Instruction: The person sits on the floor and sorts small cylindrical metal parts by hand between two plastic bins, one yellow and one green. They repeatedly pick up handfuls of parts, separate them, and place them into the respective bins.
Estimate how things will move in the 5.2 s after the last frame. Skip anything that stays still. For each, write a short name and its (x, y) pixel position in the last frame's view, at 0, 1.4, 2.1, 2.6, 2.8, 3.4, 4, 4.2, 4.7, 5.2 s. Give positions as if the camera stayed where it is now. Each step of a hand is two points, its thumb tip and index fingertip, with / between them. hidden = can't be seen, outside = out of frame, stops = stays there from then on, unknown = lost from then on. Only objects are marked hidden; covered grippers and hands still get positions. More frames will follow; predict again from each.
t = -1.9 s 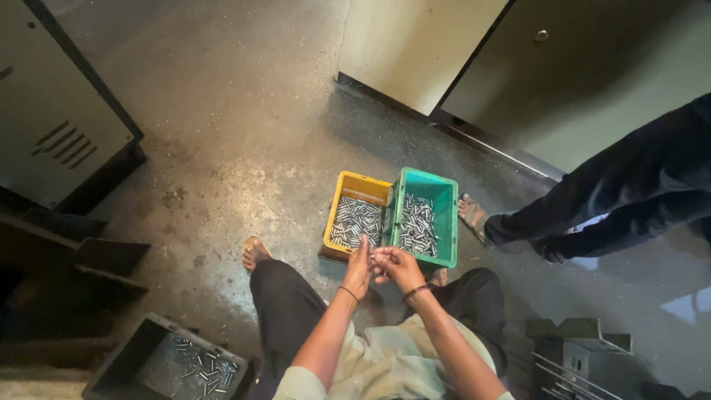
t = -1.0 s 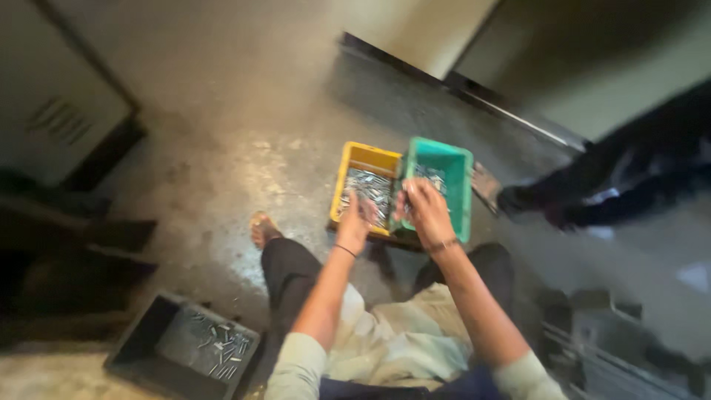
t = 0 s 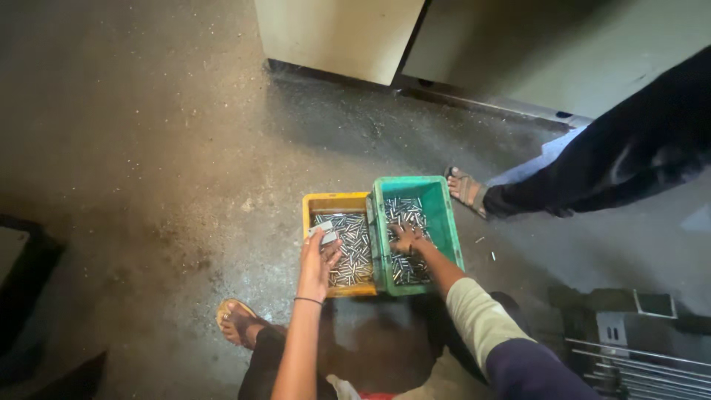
flat grey metal gauge: (324, 233) (347, 222) (343, 224) (340, 224) (338, 224) (337, 231) (336, 229) (341, 234) (348, 224) (336, 213)
handful of small steel pins: hidden hidden hidden hidden (406, 237) (440, 217) (450, 194) (444, 199) (401, 210) (351, 216)
left hand: (319, 230)/(325, 228) (341, 218)/(346, 218) (339, 221)/(343, 219) (335, 221)/(340, 220) (335, 222)/(339, 221) (334, 229)/(340, 229) (336, 229)/(339, 228) (339, 231)/(343, 229) (339, 224)/(351, 225) (329, 216)/(351, 211)
right hand: (383, 242)/(386, 217) (393, 254)/(397, 228) (397, 246)/(396, 230) (390, 247)/(392, 229) (391, 244)/(396, 231) (456, 195)/(447, 202) (464, 182)/(456, 184) (457, 185)/(449, 182) (418, 190)/(405, 198) (334, 253)/(333, 245)

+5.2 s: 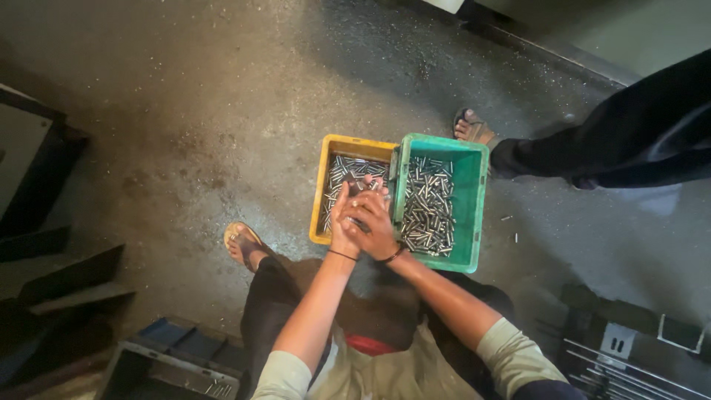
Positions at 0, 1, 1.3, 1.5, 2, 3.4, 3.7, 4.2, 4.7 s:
flat grey metal gauge: (351, 183) (348, 196) (345, 200) (347, 202) (347, 206) stops
handful of small steel pins: (366, 188) (355, 213) (354, 215) (354, 219) (352, 225) stops
left hand: (343, 185)/(367, 182) (333, 189)/(355, 199) (330, 191)/(355, 205) (333, 191)/(356, 206) (333, 191)/(358, 201) (329, 195)/(356, 208) stops
right hand: (344, 225)/(344, 217) (371, 190)/(368, 177) (371, 200)/(364, 194) (366, 210)/(361, 205) (360, 208)/(357, 205) (359, 210)/(355, 208) (356, 209)/(354, 208) (352, 226)/(353, 213) (363, 211)/(356, 207)

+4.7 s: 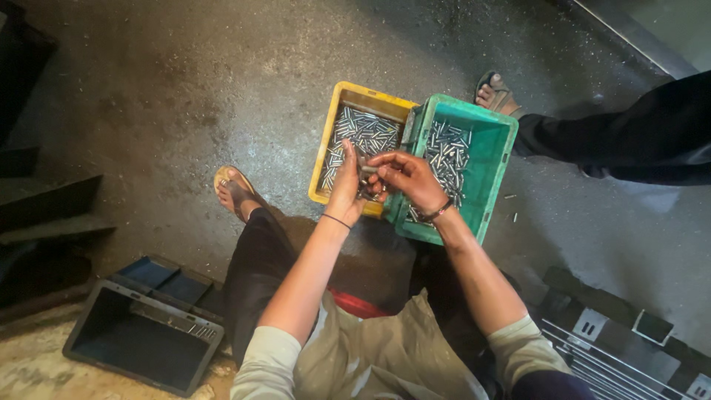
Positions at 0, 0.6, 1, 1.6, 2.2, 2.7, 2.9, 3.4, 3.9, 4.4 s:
flat grey metal gauge: (361, 164) (362, 167) (360, 166) (356, 164) (359, 165) (363, 166) (341, 164) (341, 162) (350, 167) (355, 173)
handful of small steel pins: (366, 186) (366, 188) (365, 187) (364, 180) (366, 186) (367, 188) (352, 177) (352, 177) (361, 183) (362, 186)
left hand: (343, 143)/(370, 164) (343, 145)/(370, 165) (343, 146)/(367, 163) (339, 145)/(363, 163) (342, 146)/(368, 165) (348, 147)/(366, 169) (321, 143)/(348, 161) (322, 148)/(351, 159) (330, 148)/(359, 166) (336, 153)/(366, 170)
right hand: (382, 170)/(374, 163) (378, 167)/(370, 168) (371, 180)/(372, 170) (393, 163)/(378, 149) (374, 177)/(368, 166) (375, 176)/(371, 169) (387, 171)/(380, 163) (359, 195)/(360, 176) (374, 174)/(365, 168) (387, 162)/(377, 174)

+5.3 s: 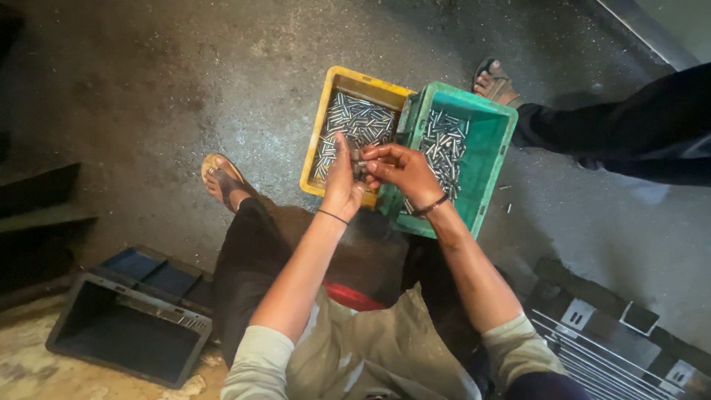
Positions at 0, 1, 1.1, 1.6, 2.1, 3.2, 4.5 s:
right hand: (373, 163)/(368, 156) (368, 175)/(376, 153) (371, 169)/(375, 154) (372, 165)/(365, 156) (380, 151)/(369, 157) (370, 165)/(367, 156) (374, 163)/(366, 156)

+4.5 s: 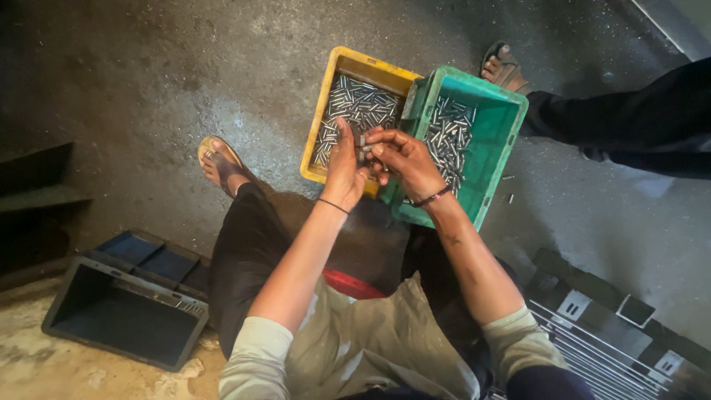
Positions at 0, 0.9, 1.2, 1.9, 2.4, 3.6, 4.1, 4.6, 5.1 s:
right hand: (377, 150)/(369, 142) (362, 165)/(367, 148) (373, 157)/(375, 146) (395, 139)/(385, 150) (384, 149)/(376, 144) (379, 159)/(383, 151) (374, 155)/(378, 143) (374, 158)/(370, 152) (365, 172)/(370, 149)

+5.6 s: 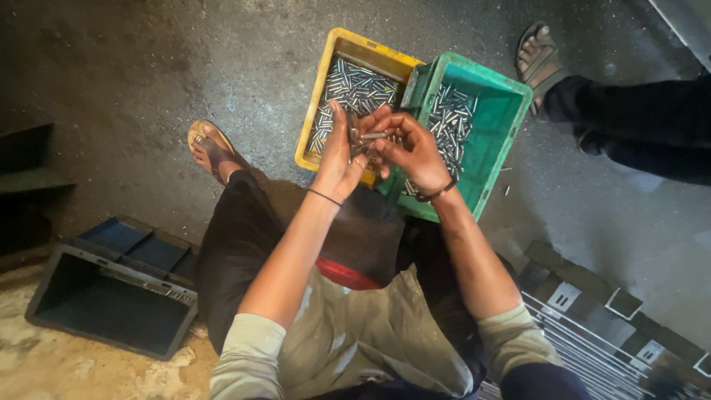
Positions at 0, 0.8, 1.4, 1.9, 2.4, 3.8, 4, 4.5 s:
left hand: (329, 106)/(371, 124) (321, 102)/(369, 111) (326, 106)/(368, 121) (329, 106)/(380, 119) (340, 110)/(381, 124) (343, 108)/(392, 112) (341, 110)/(394, 114) (332, 108)/(380, 121)
right hand: (377, 145)/(378, 131) (380, 132)/(374, 142) (363, 171)/(363, 155) (372, 151)/(366, 140) (372, 149)/(371, 141) (368, 149)/(375, 143) (372, 147)/(378, 143) (377, 148)/(376, 135)

